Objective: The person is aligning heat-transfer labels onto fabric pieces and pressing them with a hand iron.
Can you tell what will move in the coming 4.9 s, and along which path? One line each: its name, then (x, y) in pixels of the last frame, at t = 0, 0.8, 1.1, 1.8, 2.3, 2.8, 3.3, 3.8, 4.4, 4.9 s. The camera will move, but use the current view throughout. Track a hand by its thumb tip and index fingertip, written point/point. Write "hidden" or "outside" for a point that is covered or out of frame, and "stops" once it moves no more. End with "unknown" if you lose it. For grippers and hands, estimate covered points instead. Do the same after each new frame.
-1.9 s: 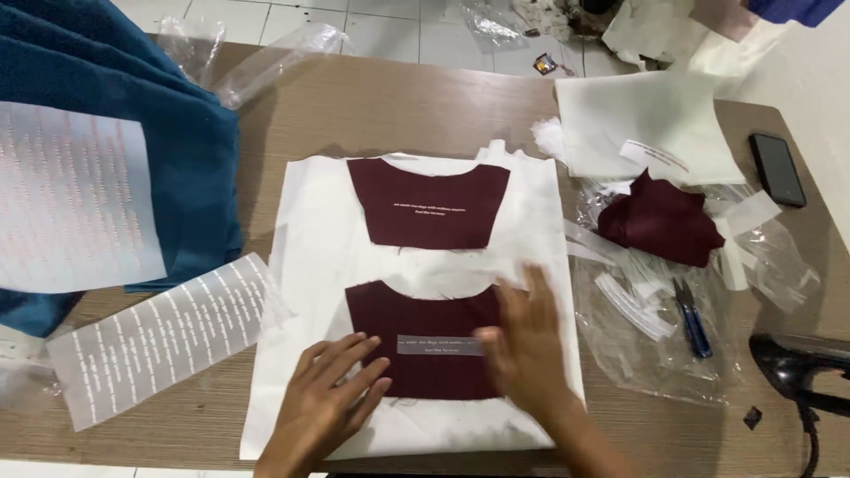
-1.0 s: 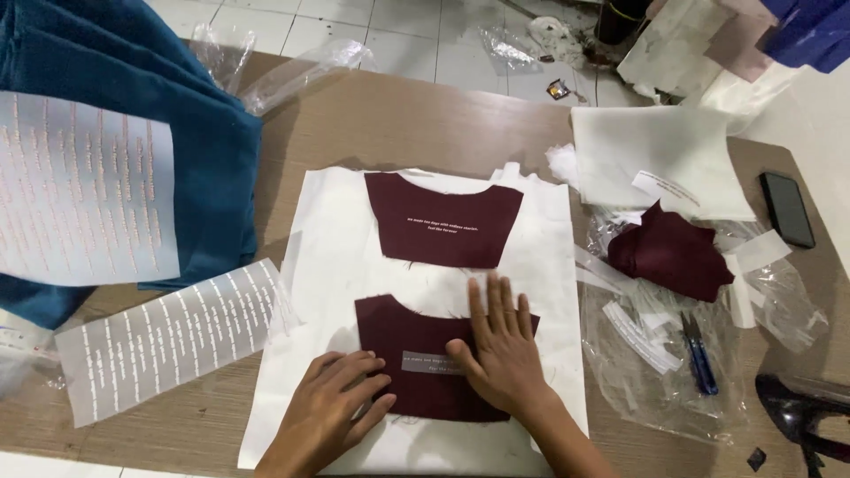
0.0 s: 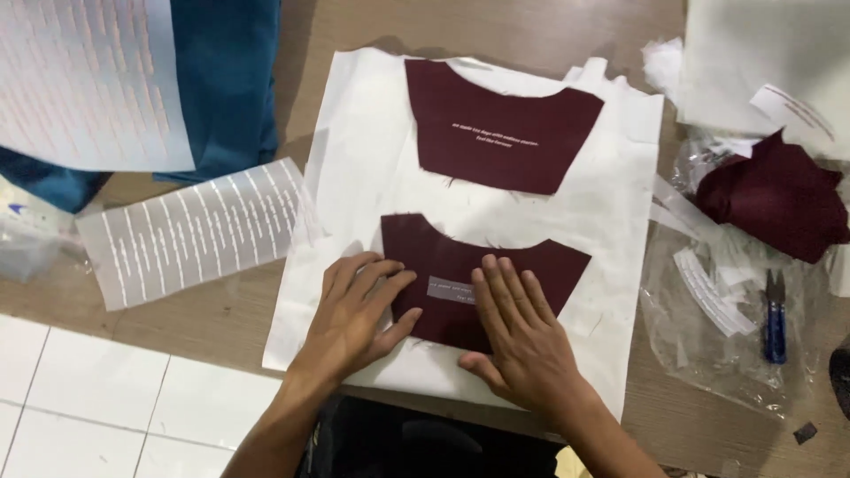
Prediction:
maroon fabric piece: (475, 292) (475, 292) (462, 291) (429, 288) (413, 277) (411, 276) (406, 276) (410, 276) (432, 287) (446, 288)
left hand: (419, 307)/(412, 274) (413, 305)/(420, 286) (411, 305)/(413, 282) (398, 304)/(401, 281) (412, 314)/(400, 258) (416, 313)/(400, 259) (416, 313)/(399, 259) (417, 311)/(399, 264) (421, 310)/(407, 272) (421, 308)/(407, 272)
right hand: (453, 357)/(472, 276) (553, 275)/(578, 254) (524, 286)/(540, 279) (480, 347)/(467, 295) (432, 350)/(414, 290) (425, 349)/(404, 296) (417, 348)/(402, 297) (421, 342)/(410, 292) (462, 344)/(452, 300) (492, 342)/(484, 305)

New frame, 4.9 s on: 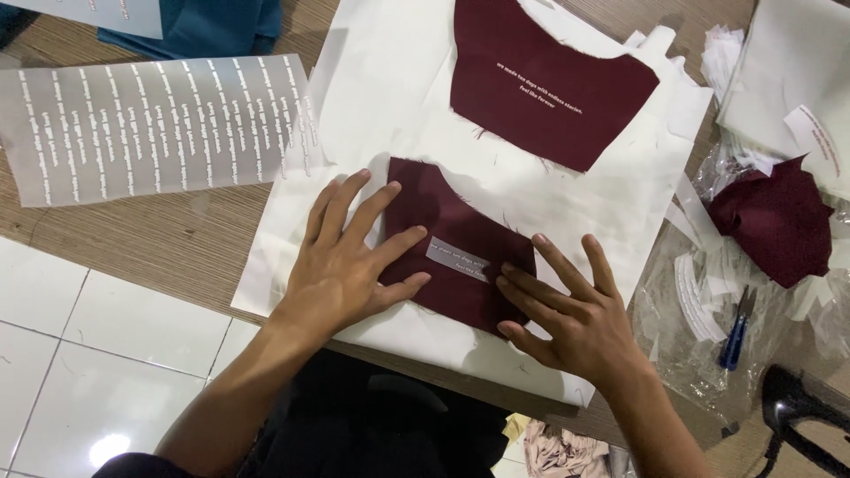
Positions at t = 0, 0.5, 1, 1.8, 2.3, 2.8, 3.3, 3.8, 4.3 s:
maroon fabric piece: (462, 255) (465, 258) (478, 259) (444, 246) (461, 252) (459, 250) (460, 253) (444, 247) (463, 254)
left hand: (432, 272)/(423, 230) (431, 272)/(422, 232) (444, 296)/(444, 249) (436, 296)/(433, 257) (433, 296)/(435, 256) (431, 296)/(435, 255) (431, 290)/(437, 256) (434, 289)/(434, 260) (434, 285)/(433, 253)
right hand: (498, 319)/(497, 281) (522, 314)/(523, 291) (576, 273)/(579, 260) (465, 294)/(469, 275) (514, 288)/(517, 283) (487, 309)/(499, 267) (526, 264)/(529, 254) (452, 284)/(459, 266) (521, 275)/(548, 266)

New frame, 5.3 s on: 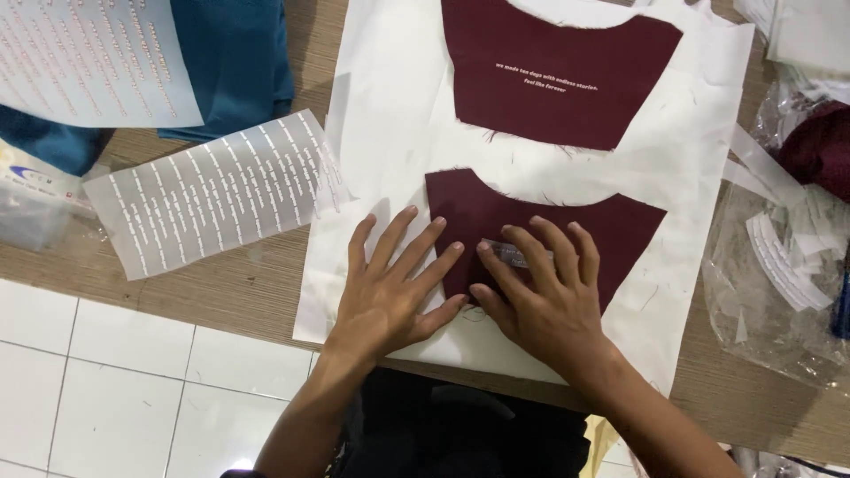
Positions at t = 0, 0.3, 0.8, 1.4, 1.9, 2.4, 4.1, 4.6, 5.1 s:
translucent transfer label strip: (523, 258) (523, 258) (496, 251) (554, 253) (626, 258) (808, 145) stops
black and silver hand iron: outside outside outside outside outside outside hidden (530, 245) (516, 240)
left hand: (470, 294)/(460, 244) (470, 294)/(461, 243) (471, 294)/(460, 243) (469, 292)/(460, 244) (467, 287)/(460, 246) (469, 289)/(460, 231) (442, 274)/(420, 224) (391, 290)/(385, 224) (390, 286)/(387, 222)
right hand: (471, 284)/(482, 248) (485, 268)/(494, 249) (486, 249)/(496, 248) (579, 246)/(577, 254) (687, 254)/(682, 261) (840, 276)/outside unknown

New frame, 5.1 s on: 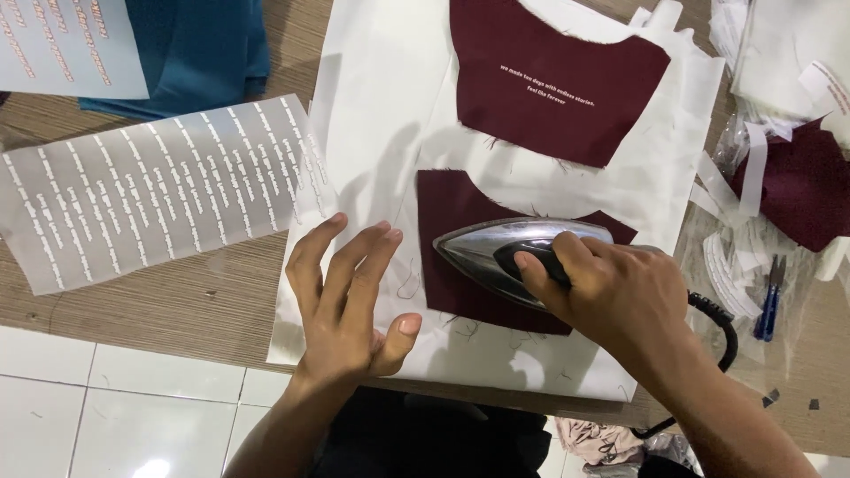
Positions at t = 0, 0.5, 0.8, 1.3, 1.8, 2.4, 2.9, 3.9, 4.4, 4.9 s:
maroon fabric piece: (511, 262) (511, 262) (511, 262) (511, 262) (511, 262) (511, 262) (511, 262) (575, 97) (598, 103) (581, 135)
black and silver hand iron: (534, 263) (534, 261) (548, 271) (685, 313) outside outside outside stops
left hand: (411, 318)/(397, 239) (441, 284)/(420, 236) (451, 289)/(418, 223) (436, 296)/(405, 235) (455, 297)/(430, 238) (460, 297)/(445, 242) (455, 205)/(443, 167) outside (490, 166)/(503, 96) (419, 263)/(425, 155)
right hand: (520, 254)/(576, 277) (508, 253)/(572, 278) (510, 255)/(576, 282) (748, 276)/(724, 290) outside outside (636, 243)/(669, 216) (675, 64)/(689, 61) (649, 154)/(647, 131) outside/(849, 206)

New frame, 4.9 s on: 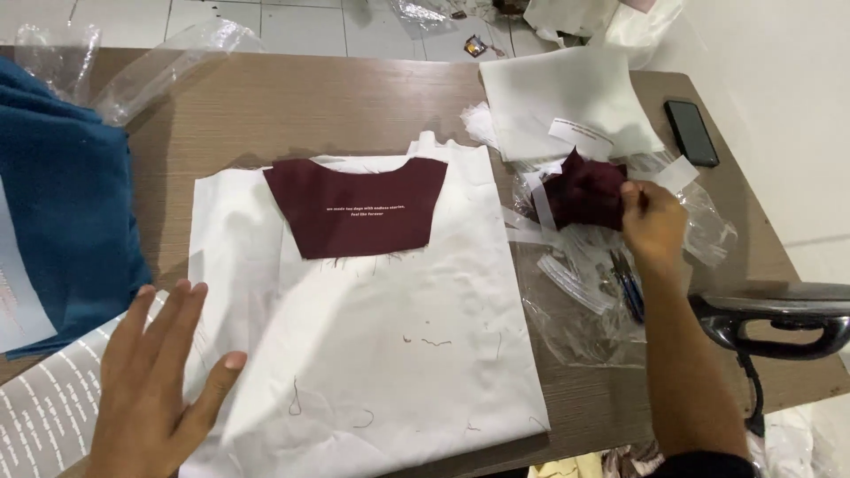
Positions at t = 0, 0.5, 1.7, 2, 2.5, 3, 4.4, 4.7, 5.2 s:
maroon fabric piece: (591, 193) (614, 182) (387, 210) (364, 222) (341, 231) (393, 253) (390, 350) stops
left hand: (233, 364)/(196, 291) (340, 333)/(318, 263) (293, 195)/(303, 192) (297, 193)/(304, 181) (324, 243)/(282, 243) (313, 272)/(314, 260) (360, 448)/(336, 374) (350, 439)/(338, 373) (324, 460)/(288, 385)
right hand: (613, 196)/(610, 194) (675, 134)/(668, 147) (438, 249)/(469, 233) (442, 210)/(467, 210) (373, 274)/(376, 250) (450, 264)/(449, 256) (435, 368)/(441, 333) (438, 366)/(442, 334) (580, 312)/(592, 285)

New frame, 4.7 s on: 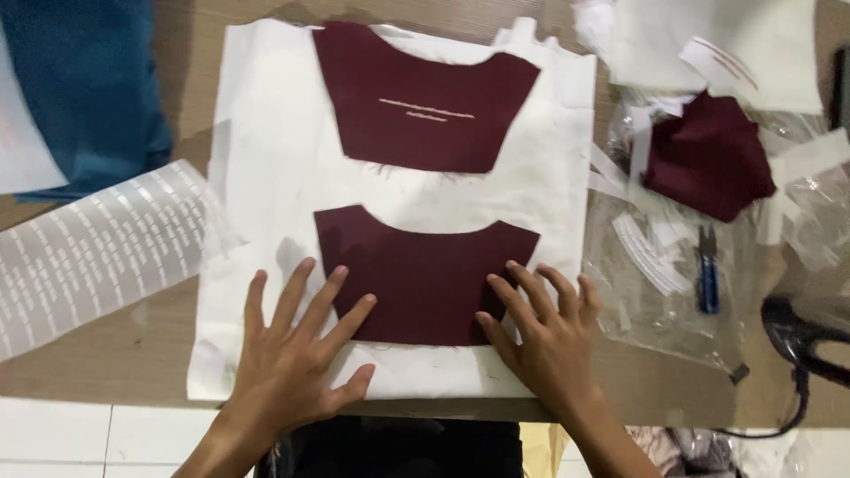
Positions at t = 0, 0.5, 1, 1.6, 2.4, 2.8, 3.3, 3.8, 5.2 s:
translucent transfer label strip: (648, 255) (648, 255) (663, 283) (433, 372) (396, 282) (401, 283) (415, 283) stops
left hand: (374, 365)/(373, 297) (346, 383)/(318, 298) (358, 382)/(331, 302) (415, 372)/(425, 362) (407, 349)/(369, 298) (404, 345)/(368, 288) (410, 345)/(378, 284) (407, 343)/(376, 286) (406, 339)/(376, 286)
right hand: (478, 313)/(493, 281) (647, 290)/(672, 264) (692, 288)/(707, 289) (460, 403)/(473, 382) (427, 292)/(434, 281) (442, 287)/(456, 272) (442, 314)/(458, 288) (446, 313)/(458, 289) (450, 314)/(460, 289)

